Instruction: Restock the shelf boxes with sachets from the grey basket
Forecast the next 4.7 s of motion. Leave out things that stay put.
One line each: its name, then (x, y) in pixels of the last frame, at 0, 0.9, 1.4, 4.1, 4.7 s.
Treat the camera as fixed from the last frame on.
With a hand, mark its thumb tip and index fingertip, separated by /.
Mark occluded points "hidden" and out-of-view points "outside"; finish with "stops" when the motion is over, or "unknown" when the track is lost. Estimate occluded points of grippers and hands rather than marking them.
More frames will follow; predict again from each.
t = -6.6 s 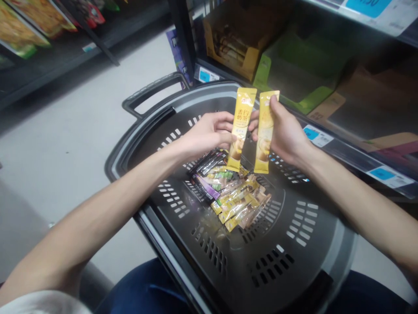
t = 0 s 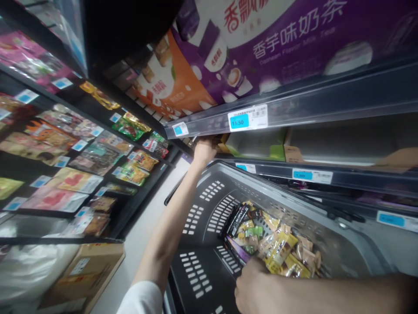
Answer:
left hand: (213, 144)/(216, 134) (213, 145)/(218, 137) (222, 203)/(229, 195) unknown
right hand: outside/(247, 306) outside/(237, 306) (281, 283)/(273, 288) (219, 208)/(226, 205) (227, 199)/(230, 197)

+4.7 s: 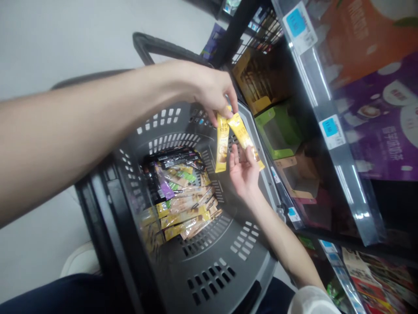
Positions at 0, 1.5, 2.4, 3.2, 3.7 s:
yellow milk tea sachet: (223, 141) (225, 157) (226, 154) (234, 152) (243, 148)
yellow milk tea sachet: (244, 139) (239, 158) (240, 158) (246, 159) (255, 157)
left hand: (235, 120)/(234, 116) (242, 139)/(240, 137) (247, 140)/(244, 135) (250, 144)/(246, 126) (226, 159)/(244, 140)
right hand: (246, 146)/(245, 146) (246, 142)/(240, 142) (239, 147)/(237, 141) (248, 145)/(247, 143) (252, 145)/(250, 145)

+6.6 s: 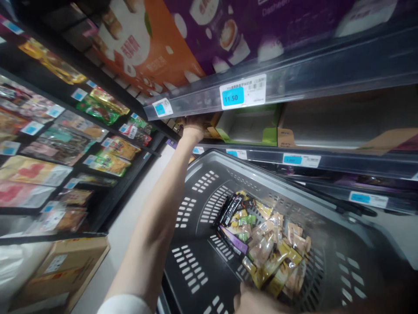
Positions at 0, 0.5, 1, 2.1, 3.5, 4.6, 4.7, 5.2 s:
yellow milk tea sachet: hidden hidden hidden hidden hidden (212, 197) (210, 190) (216, 187)
left hand: (201, 126)/(203, 117) (203, 130)/(211, 119) (201, 136)/(201, 117) (202, 137)/(205, 118) (222, 205)/(232, 202) unknown

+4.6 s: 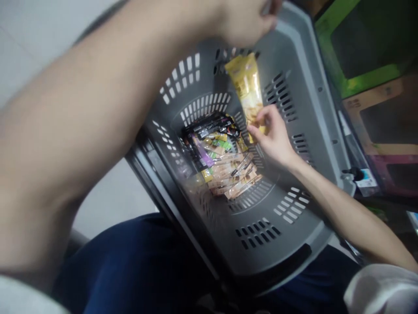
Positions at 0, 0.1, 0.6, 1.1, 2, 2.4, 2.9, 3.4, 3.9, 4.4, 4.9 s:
yellow milk tea sachet: (242, 92) (257, 82) (271, 81) (284, 88) (285, 99) (297, 93) (299, 90) (303, 93) (297, 84) (288, 85) (285, 86)
yellow milk tea sachet: (254, 94) (271, 82) (294, 83) (291, 104) (317, 102) (332, 101) (344, 97) (316, 85) (313, 88) (306, 93) (305, 93)
right hand: (246, 128)/(249, 121) (253, 118)/(267, 103) (261, 114)/(268, 106) (269, 112)/(269, 110) (294, 93)/(290, 101) (304, 89)/(304, 99) (380, 66)/(326, 83) (307, 90)/(307, 92) (304, 90)/(308, 85) (303, 90)/(313, 88) (304, 91)/(312, 91)

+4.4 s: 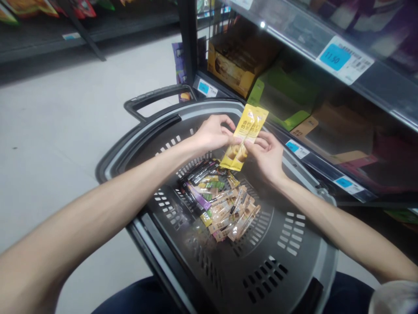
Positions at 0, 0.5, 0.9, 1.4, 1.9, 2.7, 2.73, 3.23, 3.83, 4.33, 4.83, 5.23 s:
yellow milk tea sachet: (237, 138) (236, 138) (238, 137) (264, 137) (231, 117) (216, 124) (216, 126) (250, 177) (252, 179) (249, 174) (245, 164) (239, 144)
yellow milk tea sachet: (249, 140) (249, 141) (252, 140) (280, 132) (267, 125) (259, 124) (262, 121) (263, 55) hidden hidden hidden hidden
left hand: (242, 143)/(234, 131) (241, 142)/(237, 133) (241, 141)/(237, 133) (243, 154)/(239, 153) (236, 126)/(235, 130) (223, 130)/(228, 133) (224, 134)/(230, 136) (253, 184)/(252, 185) (253, 187)/(250, 185) (252, 182)/(247, 181) (248, 173)/(245, 172) (245, 152)/(243, 151)
right hand: (244, 142)/(254, 135) (245, 142)/(255, 136) (243, 143)/(253, 139) (267, 129)/(272, 132) (263, 128)/(260, 131) (263, 136)/(268, 126) (265, 131)/(270, 122) (264, 55)/(261, 52) (255, 63)/(251, 66) unknown

